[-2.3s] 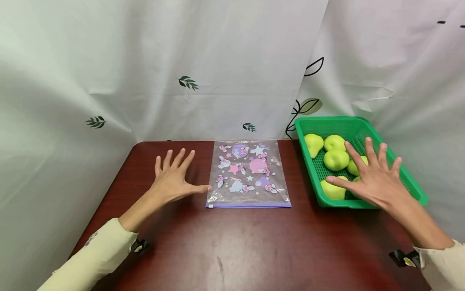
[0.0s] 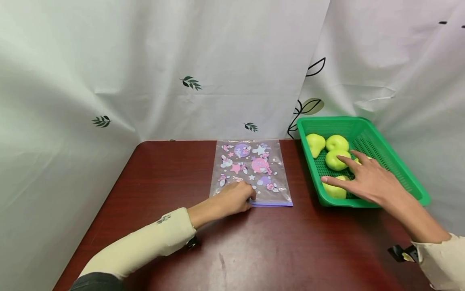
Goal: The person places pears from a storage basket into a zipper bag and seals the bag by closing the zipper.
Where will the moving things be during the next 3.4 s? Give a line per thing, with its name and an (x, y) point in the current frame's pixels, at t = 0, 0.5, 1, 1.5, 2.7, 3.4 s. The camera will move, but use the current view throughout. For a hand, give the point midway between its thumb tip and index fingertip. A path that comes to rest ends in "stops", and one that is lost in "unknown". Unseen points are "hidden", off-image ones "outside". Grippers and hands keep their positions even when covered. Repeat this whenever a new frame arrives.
clear printed zipper bag: (251, 173) (250, 174) (245, 175) (235, 183) (236, 182) (247, 173)
green pear: (335, 189) (335, 189) (335, 189) (336, 192) (339, 177) (322, 141)
left hand: (249, 205) (246, 203) (249, 204) (247, 209) (263, 177) (265, 155)
right hand: (334, 168) (335, 174) (338, 175) (336, 186) (344, 173) (331, 138)

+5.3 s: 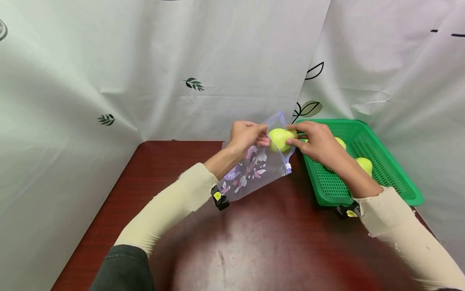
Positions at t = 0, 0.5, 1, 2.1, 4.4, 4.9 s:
clear printed zipper bag: (256, 164) (258, 162) (264, 157) (265, 153) stops
green pear: (282, 140) (280, 141) (258, 162) (257, 166) stops
left hand: (265, 128) (268, 122) (267, 117) (264, 112) stops
right hand: (284, 135) (284, 134) (294, 125) (346, 141) unknown

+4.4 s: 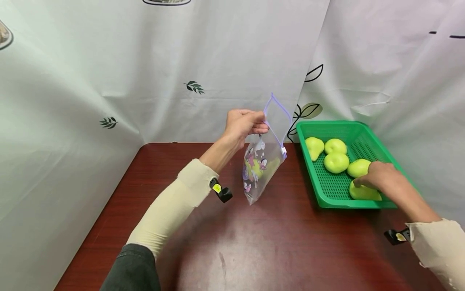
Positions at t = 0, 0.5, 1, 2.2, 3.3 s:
green pear: hidden hidden (367, 167) (341, 126) (329, 113)

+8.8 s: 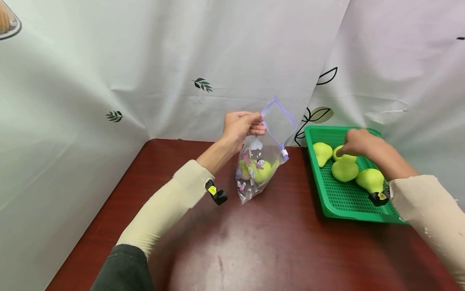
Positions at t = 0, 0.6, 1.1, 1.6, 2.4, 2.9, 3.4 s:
green pear: (345, 170) (345, 170) (344, 170) (344, 169) (344, 160) (344, 154) hidden
right hand: (344, 154) (346, 161) (348, 165) (347, 166) unknown

